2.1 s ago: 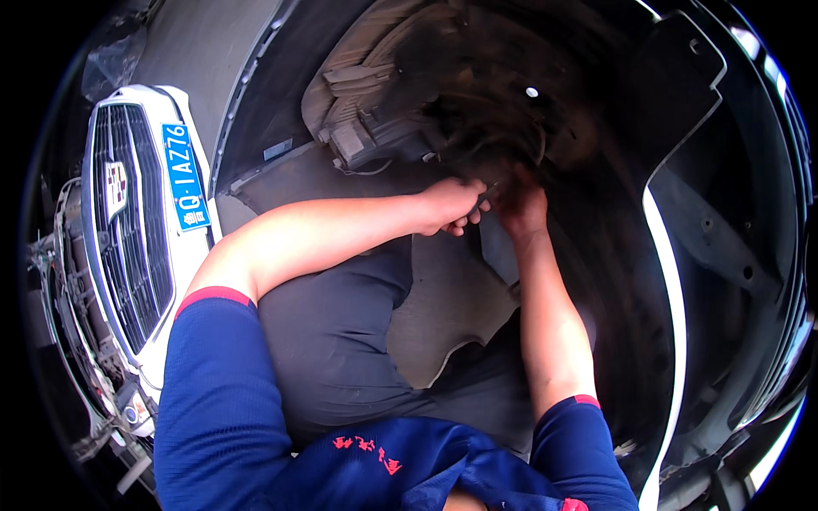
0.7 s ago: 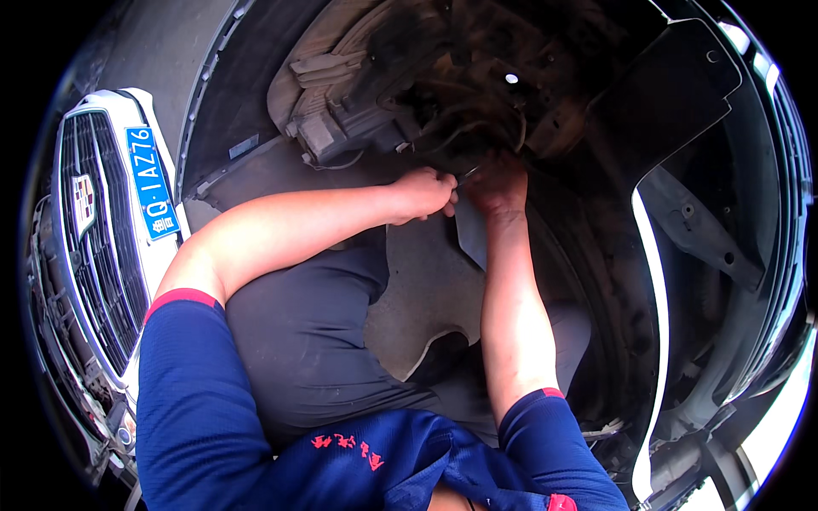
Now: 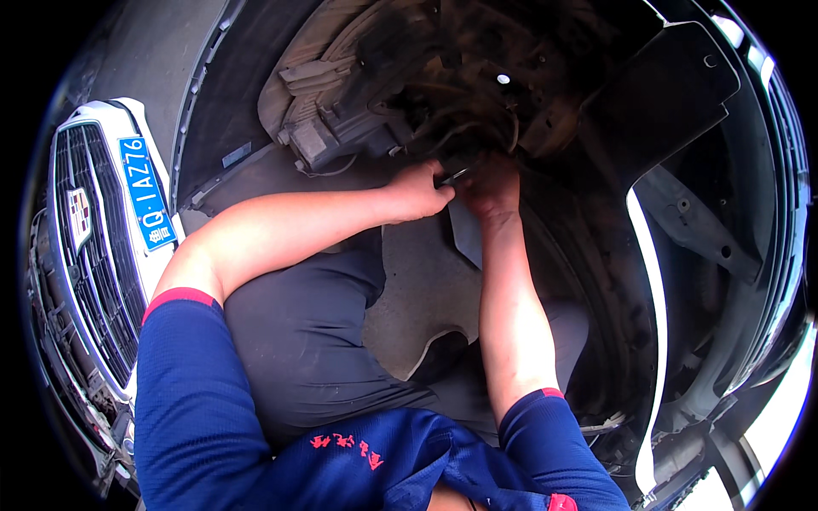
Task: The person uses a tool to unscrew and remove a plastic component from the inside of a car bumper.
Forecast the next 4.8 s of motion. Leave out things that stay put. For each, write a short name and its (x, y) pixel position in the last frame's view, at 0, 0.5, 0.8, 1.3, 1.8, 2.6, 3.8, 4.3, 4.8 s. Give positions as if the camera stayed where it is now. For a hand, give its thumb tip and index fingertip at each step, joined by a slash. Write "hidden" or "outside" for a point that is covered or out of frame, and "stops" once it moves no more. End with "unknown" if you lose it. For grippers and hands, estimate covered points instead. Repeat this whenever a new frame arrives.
black-handled screwdriver: (450, 178) (399, 185) (395, 177) (389, 178) (392, 175) (399, 172) (398, 168) (392, 161) (399, 160)
left hand: (454, 185)/(447, 173) (396, 197)/(393, 188) (394, 188)/(392, 171) (380, 190)/(378, 175) (383, 190)/(381, 175) (387, 187)/(387, 168) (393, 168)/(389, 179) (395, 161)/(390, 172) (395, 161)/(386, 166)
right hand: (491, 150)/(491, 154) (467, 181)/(456, 182) (431, 160)/(421, 169) (420, 160)/(414, 164) (418, 158)/(412, 164) (424, 158)/(420, 163) (423, 259)/(425, 267) (433, 261)/(437, 269) (434, 258)/(435, 263)

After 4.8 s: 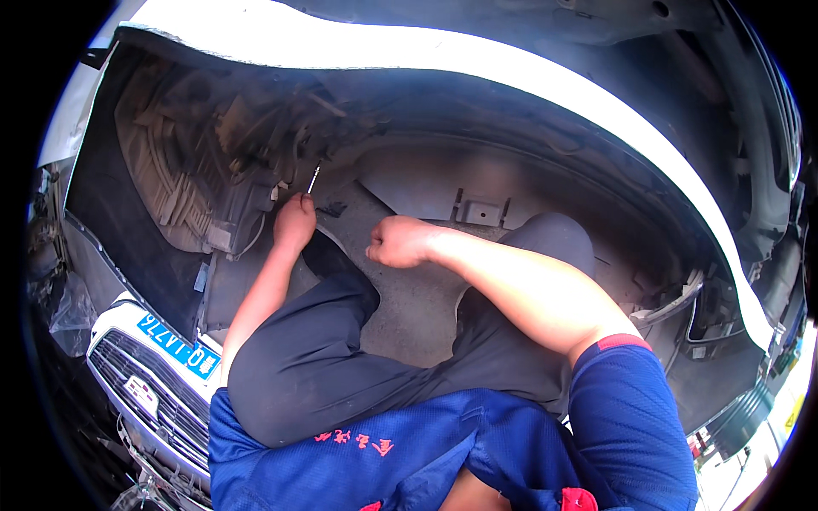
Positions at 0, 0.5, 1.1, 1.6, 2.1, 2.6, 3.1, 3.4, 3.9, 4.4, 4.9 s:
black-handled screwdriver: (309, 190) (316, 184) (315, 183) (321, 205) (321, 196) (312, 205) (313, 205) (311, 205) (311, 201) (303, 206) (313, 198)
left hand: (303, 195)/(306, 202) (314, 185)/(312, 193) (313, 176)/(310, 187) (316, 187)/(325, 196) (315, 206)/(315, 198) (294, 217)/(309, 238) (298, 217)/(307, 223) (296, 217)/(315, 224) (296, 216)/(312, 221) (294, 219)/(300, 221) (293, 215)/(309, 218)
right hand: (368, 251)/(381, 252) (377, 250)/(386, 248) (376, 248)/(384, 248) (337, 208)/(349, 225) (321, 189)/(328, 200) (316, 183)/(319, 192) (319, 179)/(322, 188) (326, 170)/(327, 174) (326, 166)/(328, 170) (326, 167)/(328, 170) (336, 161)/(337, 163)

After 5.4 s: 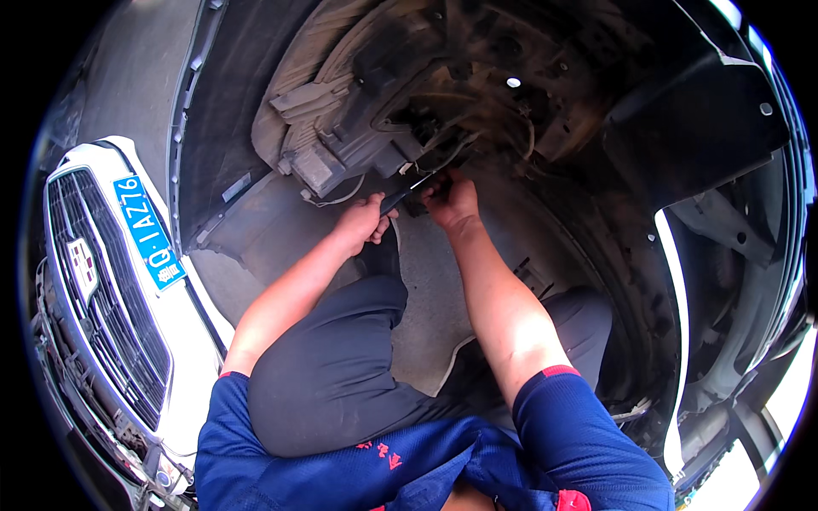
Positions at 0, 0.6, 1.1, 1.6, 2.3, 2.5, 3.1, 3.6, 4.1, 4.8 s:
black-handled screwdriver: (405, 192) (404, 190) (406, 192) (408, 194) (408, 196) (402, 223) (410, 235) (330, 243) (408, 285) (388, 297)
handful of small dark screws: hidden hidden hidden hidden hidden (455, 214) (490, 245) (454, 232) hidden hidden
left hand: (379, 194)/(392, 214) (392, 196)/(398, 202) (400, 201)/(395, 192) (403, 200)/(403, 203) (403, 208)/(402, 212) (397, 240)/(389, 232) (403, 258)/(398, 256) (339, 269)/(330, 279) (396, 279)/(385, 273) (280, 131)/(276, 136)
right hand: (446, 164)/(446, 167) (448, 162)/(447, 166) (446, 161)/(446, 165) (447, 161)/(449, 167) (444, 165)/(445, 172) (455, 192)/(452, 195) (492, 212)/(467, 227) (452, 198)/(428, 212) (407, 245)/(410, 262) (389, 283)/(399, 285)

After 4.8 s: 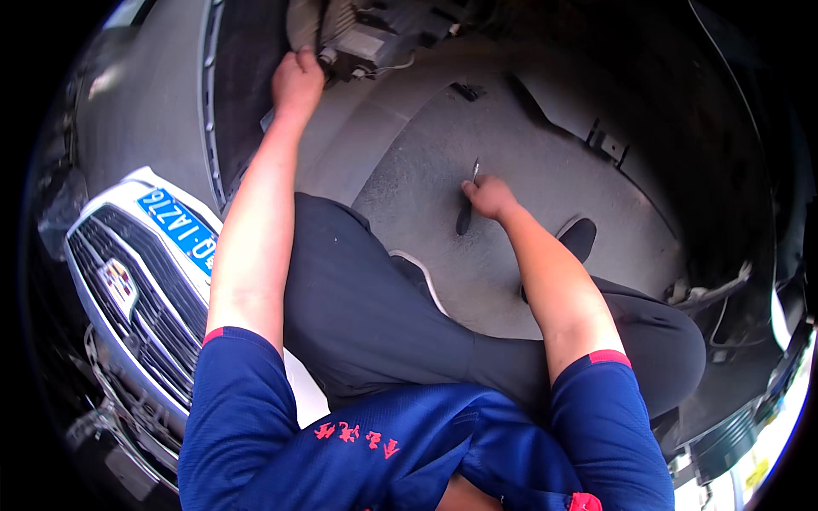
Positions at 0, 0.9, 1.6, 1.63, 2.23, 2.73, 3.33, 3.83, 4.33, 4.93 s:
dusty gray plastic lamp housing: (386, 18) (386, 18) (386, 18) (386, 18) (376, 19) (392, 18) (393, 19) (395, 44) (387, 58) (391, 59)
left hand: (308, 45)/(302, 61) (285, 43)/(292, 52) (287, 53)/(291, 65) (287, 55)/(290, 64) (309, 49)/(311, 61) (325, 46)/(331, 58) (338, 63)/(338, 68) (344, 69)/(345, 75) (352, 87)/(342, 89) (359, 67)/(341, 65)
right hand: (465, 186)/(474, 190) (470, 184)/(470, 188) (467, 187)/(470, 189) (466, 185)/(469, 187) (462, 187)/(473, 192) (463, 184)/(475, 189) (525, 87)/(512, 91) (591, 103)/(588, 108) (569, 87)/(554, 77) (488, 69)/(480, 64)

